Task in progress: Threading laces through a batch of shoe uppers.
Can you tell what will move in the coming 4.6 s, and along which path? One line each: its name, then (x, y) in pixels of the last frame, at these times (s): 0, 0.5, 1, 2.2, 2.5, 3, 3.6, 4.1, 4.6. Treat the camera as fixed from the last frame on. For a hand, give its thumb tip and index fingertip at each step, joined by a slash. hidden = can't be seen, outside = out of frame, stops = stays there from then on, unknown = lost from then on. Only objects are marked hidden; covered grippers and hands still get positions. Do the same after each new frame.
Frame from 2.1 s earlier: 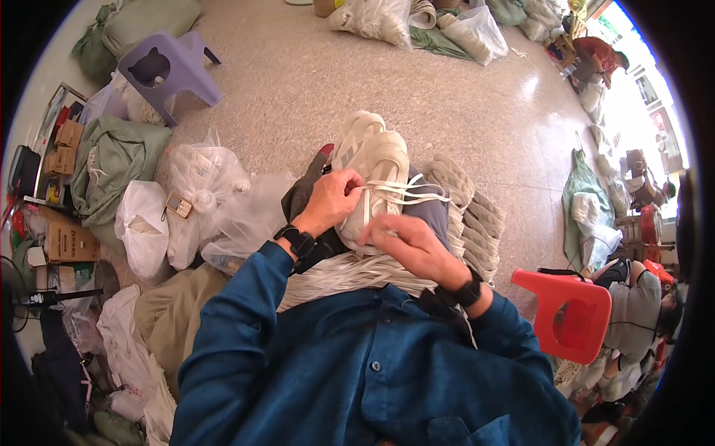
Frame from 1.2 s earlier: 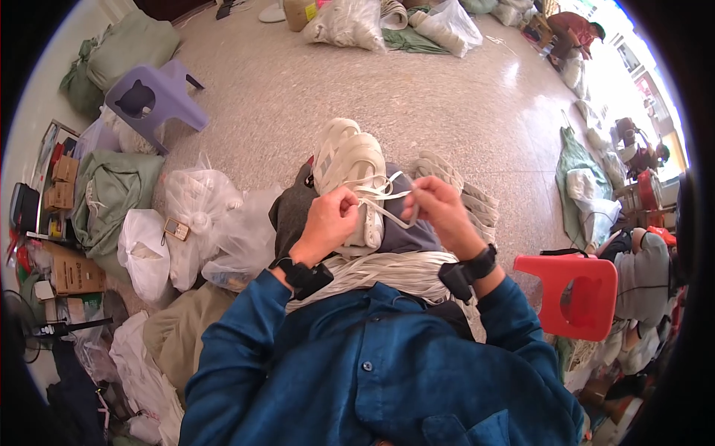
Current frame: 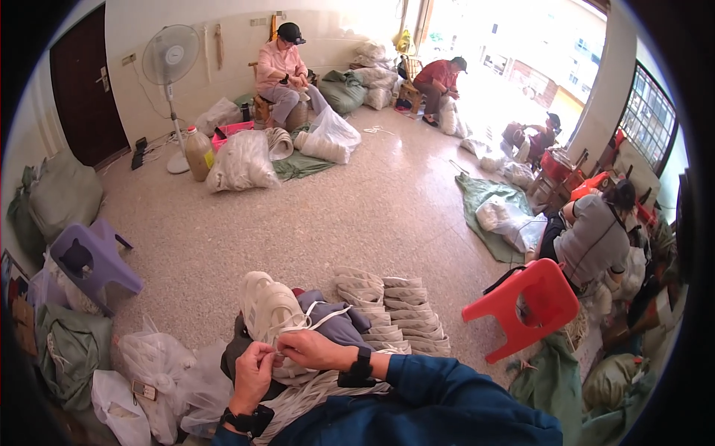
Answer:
cream shoe upper: (279, 323) (280, 328) (288, 325) (277, 334) (276, 340) (281, 340) (282, 332) stops
flat white shoelace: (297, 327) (292, 332) (281, 353) (284, 340) (294, 345) (293, 342) (271, 344) (275, 344) (290, 340)
left hand: (271, 352)/(271, 349) (277, 349)/(274, 348) (301, 341)/(266, 323) (312, 363)/(311, 360) (309, 360)/(307, 360) (309, 357)/(309, 356) (312, 367)/(315, 373) (307, 381)/(309, 386) (322, 371)/(318, 374)
right hand: (284, 352)/(284, 349) (288, 352)/(288, 349) (283, 442)/(279, 444) (287, 327)/(280, 323) (272, 329)/(269, 325) (259, 330)/(256, 327) (287, 314)/(275, 295) (290, 325)/(281, 310) (360, 304)/(359, 310)

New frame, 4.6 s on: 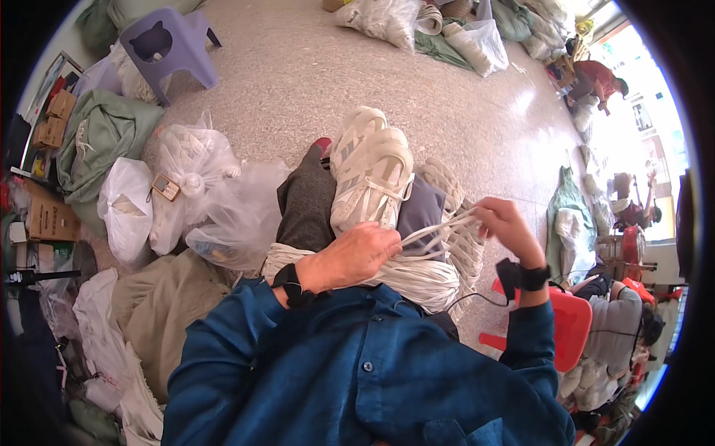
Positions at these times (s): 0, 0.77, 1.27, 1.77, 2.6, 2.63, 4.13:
flat white shoelace: (383, 198) (381, 204) (373, 199) (377, 203) (366, 194) (366, 194) (373, 225)
left hand: (399, 252)/(391, 252) (385, 241)/(380, 242) (400, 248)/(396, 269) (388, 286)/(380, 305) (381, 263)/(375, 278) (380, 263)/(375, 278) (366, 322)/(356, 345)
right hand: (475, 209)/(468, 213) (356, 169)/(361, 167) (380, 165)/(382, 140) (388, 158)/(390, 138) (385, 156)/(381, 152) (386, 161)/(382, 157) (369, 162)/(371, 145)

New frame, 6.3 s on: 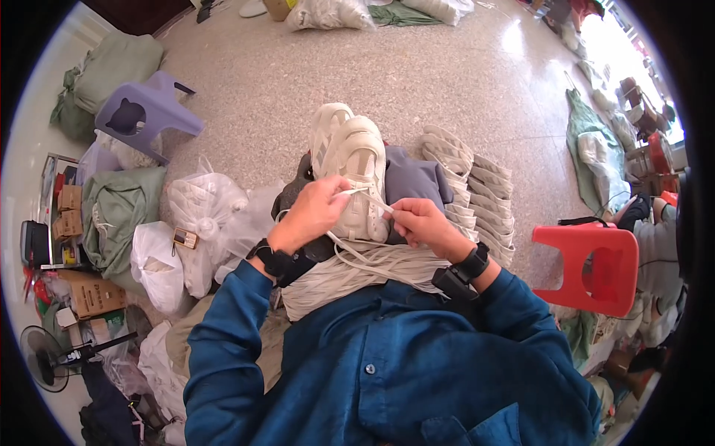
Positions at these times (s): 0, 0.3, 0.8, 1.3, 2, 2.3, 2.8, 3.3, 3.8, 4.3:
left hand: (347, 192)/(344, 190) (359, 194)/(352, 199) (322, 196)/(318, 205) (194, 250)/(198, 253) (332, 241)/(334, 230) (383, 220)/(373, 200) (381, 222)/(370, 194) (382, 222)/(370, 191) (374, 215)/(370, 192) (329, 217)/(331, 219)
right hand: (392, 212)/(383, 219) (376, 219)/(370, 229) (466, 205)/(462, 220) (589, 230)/(582, 241) (472, 212)/(463, 204) (390, 206)/(386, 202) (387, 190)/(390, 191) (383, 191)/(388, 190) (378, 196)/(387, 195) (383, 199)/(389, 189)

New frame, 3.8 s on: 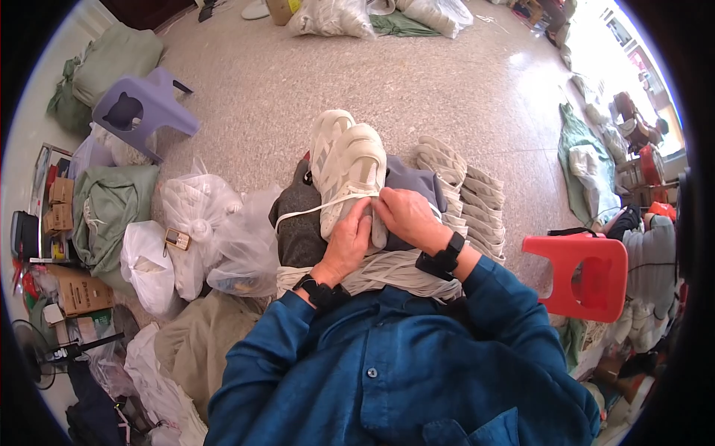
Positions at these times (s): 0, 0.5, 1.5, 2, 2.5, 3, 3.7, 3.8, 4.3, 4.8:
flat white shoelace: (357, 194) (354, 199) (356, 201) (346, 207) (359, 203) (349, 202) (356, 197) (358, 194) (344, 211) (367, 195)
left hand: (372, 222)/(369, 199) (328, 222)/(330, 225) (346, 208)/(347, 202) (231, 268)/(227, 261) (348, 214)/(348, 208) (298, 233)/(295, 235) (349, 209)/(346, 199) (348, 201)/(350, 192) (330, 218)/(331, 213) (334, 216)/(335, 212)
right hand: (377, 203)/(386, 202) (383, 206)/(389, 197) (369, 215)/(374, 211) (370, 214)/(374, 211) (372, 227)/(380, 225) (372, 222)/(382, 214) (370, 225)/(374, 195) (368, 221)/(371, 192) (356, 211)/(357, 191) (439, 169)/(430, 173)

